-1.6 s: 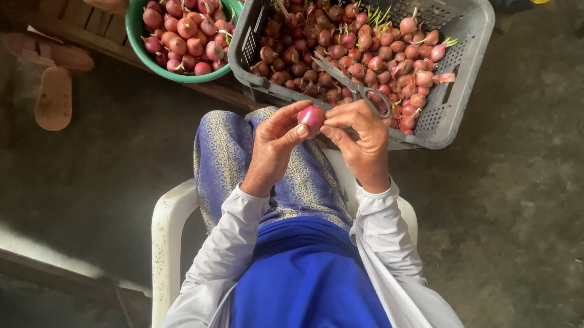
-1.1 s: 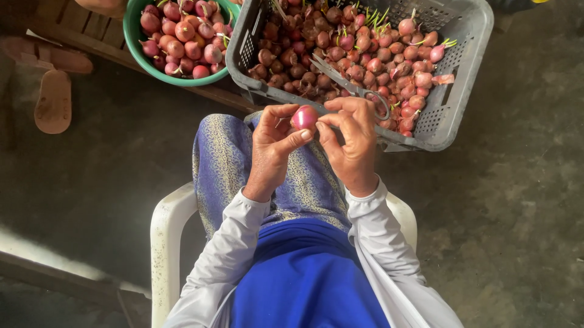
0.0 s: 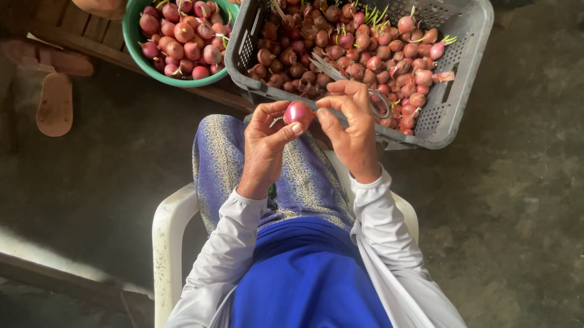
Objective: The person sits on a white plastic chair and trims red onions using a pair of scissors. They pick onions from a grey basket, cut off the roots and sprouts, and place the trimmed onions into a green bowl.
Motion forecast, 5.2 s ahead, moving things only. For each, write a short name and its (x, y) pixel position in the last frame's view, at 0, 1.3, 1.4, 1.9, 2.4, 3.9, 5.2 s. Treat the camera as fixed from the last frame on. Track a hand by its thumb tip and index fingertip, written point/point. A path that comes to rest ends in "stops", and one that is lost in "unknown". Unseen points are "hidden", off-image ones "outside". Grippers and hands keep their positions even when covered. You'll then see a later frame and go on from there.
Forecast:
red onion: (297, 115) (320, 121) (320, 121) (322, 122) (324, 122) (307, 141) (304, 147)
left hand: (302, 123)/(287, 102) (310, 127)/(305, 110) (309, 126)/(305, 113) (306, 122)/(306, 118) (310, 126)/(309, 119) (304, 147)/(309, 118) (301, 155)/(307, 126)
right hand: (320, 109)/(320, 107) (313, 135)/(318, 102) (315, 136)/(321, 103) (314, 134)/(321, 107) (316, 134)/(323, 110) (321, 136)/(322, 131) (320, 138)/(319, 140)

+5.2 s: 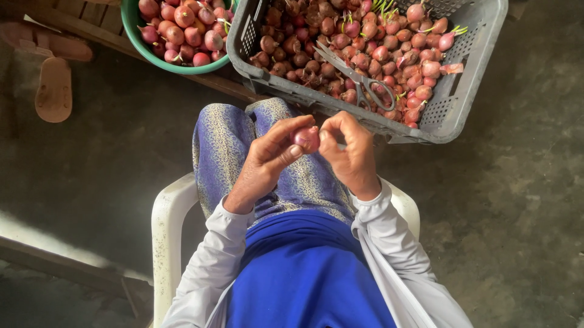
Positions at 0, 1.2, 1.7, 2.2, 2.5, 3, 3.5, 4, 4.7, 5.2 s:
red onion: (307, 139) (298, 133) (293, 126) (289, 118) (306, 118) (303, 119) (282, 103) (302, 108) (308, 120) (315, 126)
left hand: (303, 147)/(309, 117) (287, 140)/(295, 113) (284, 135)/(287, 108) (280, 127)/(281, 100) (305, 126)/(300, 99) (302, 123)/(300, 98) (267, 106)/(281, 94) (294, 118)/(293, 92) (301, 129)/(300, 102) (310, 135)/(311, 112)
right hand: (323, 130)/(322, 132) (314, 128)/(316, 131) (302, 136)/(304, 132) (382, 81)/(396, 40) (309, 125)/(310, 104) (319, 106)/(316, 110) (366, 80)/(366, 85) (301, 127)/(309, 102) (394, 73)/(380, 81) (328, 107)/(326, 113)

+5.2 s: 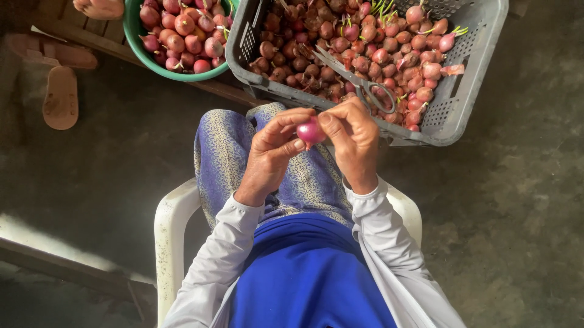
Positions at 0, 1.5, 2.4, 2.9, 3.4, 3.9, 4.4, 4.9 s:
red onion: (310, 131) (304, 130) (297, 127) (298, 124) (301, 120) (295, 117) (289, 110) (285, 85)
grey-handled scissors: (357, 81) (357, 81) (357, 81) (357, 81) (357, 81) (358, 77) (360, 69) (392, 79)
left hand: (306, 140)/(306, 117) (297, 130)/(303, 112) (280, 123)/(293, 121) (287, 123)/(289, 114) (283, 120)/(292, 104) (279, 115)/(296, 110) (273, 104)/(290, 97) (277, 83)/(282, 71)
right hand: (323, 113)/(321, 118) (305, 136)/(301, 125) (324, 117)/(316, 122) (310, 127)/(312, 123) (359, 106)/(359, 113) (372, 99)/(380, 91) (377, 90)/(382, 69) (401, 115)/(404, 90)

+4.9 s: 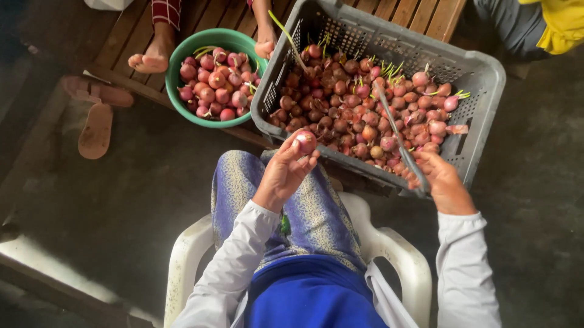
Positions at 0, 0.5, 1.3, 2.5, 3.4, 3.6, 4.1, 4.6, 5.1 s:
red onion: (304, 142) (322, 97) (327, 106) (326, 124) (326, 122) (326, 121) (324, 118) (322, 124) (321, 118)
grey-handled scissors: (401, 144) (366, 131) (365, 128) (364, 138) (364, 139) (364, 139) (362, 138) stops
left hand: (297, 141)/(302, 129) (312, 97)/(318, 85) (320, 106)/(328, 97) (318, 107)/(324, 121) (320, 122)/(320, 105) (320, 123)/(320, 108) (319, 127)/(313, 107) (319, 132)/(311, 115) (320, 130)/(309, 112)
right hand: (409, 175)/(412, 152) (357, 189)/(386, 142) (363, 170)/(389, 135) (364, 174)/(377, 135) (358, 175)/(378, 131) (356, 174)/(371, 142) (344, 183)/(375, 129) (352, 173)/(369, 140) (345, 182)/(372, 133)

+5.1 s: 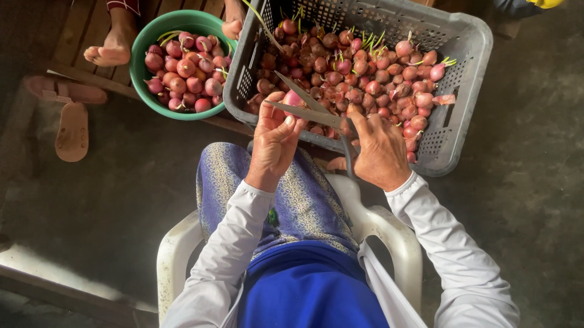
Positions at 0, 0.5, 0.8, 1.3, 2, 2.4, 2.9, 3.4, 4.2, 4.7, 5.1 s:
red onion: (294, 102) (296, 104) (294, 105) (296, 117) (293, 119) (293, 123) (290, 125) (289, 131) (289, 125) (188, 96) (154, 60)
grey-handled scissors: (335, 121) (334, 117) (335, 119) (337, 123) (333, 127) (333, 129) (331, 132) (333, 134) (332, 132) (382, 114) (403, 109)
left hand: (294, 115)/(281, 97) (293, 113)/(281, 96) (287, 110)/(286, 92) (284, 117)/(290, 107) (280, 103)/(296, 121) (279, 101)/(292, 117) (281, 101)/(299, 120) (285, 102)/(295, 118) (277, 107)/(283, 113) (189, 89)/(180, 82) (164, 64)/(155, 50)
right hand: (326, 169)/(350, 113) (326, 160)/(343, 119) (325, 167)/(350, 109) (339, 159)/(352, 115) (330, 176)/(348, 114) (334, 162)/(344, 127) (328, 176)/(347, 121) (338, 161)/(347, 128) (336, 168)/(345, 129) (370, 134)/(377, 124) (410, 131)/(403, 129)

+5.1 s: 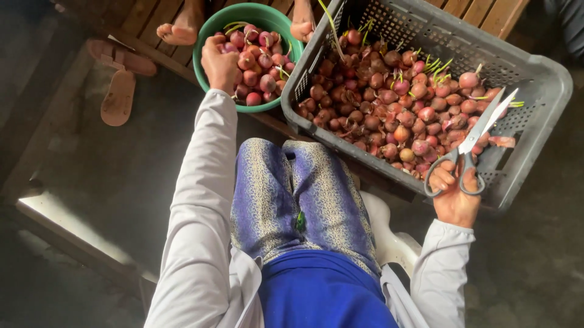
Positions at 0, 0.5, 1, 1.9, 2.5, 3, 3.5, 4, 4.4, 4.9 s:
grey-handled scissors: (467, 146) (462, 139) (444, 117) (437, 141) (441, 137) (464, 140) (451, 135) (459, 134) (450, 136) (459, 129)
left hand: (231, 54)/(224, 39) (219, 55)/(222, 46) (269, 82)/(272, 69) (337, 132)/(329, 126) (340, 133)/(332, 128) (416, 198)/(425, 166) (407, 194)/(407, 180) (423, 164)/(417, 153) (340, 104)/(337, 92) (367, 92)/(359, 80)
right hand: (471, 170)/(462, 166) (467, 167)/(457, 156) (465, 142)/(441, 134) (421, 163)/(447, 151) (432, 164)/(452, 154) (445, 164)/(470, 156) (441, 162)/(457, 150) (445, 154)/(457, 142) (435, 159)/(457, 143) (430, 160)/(465, 138)

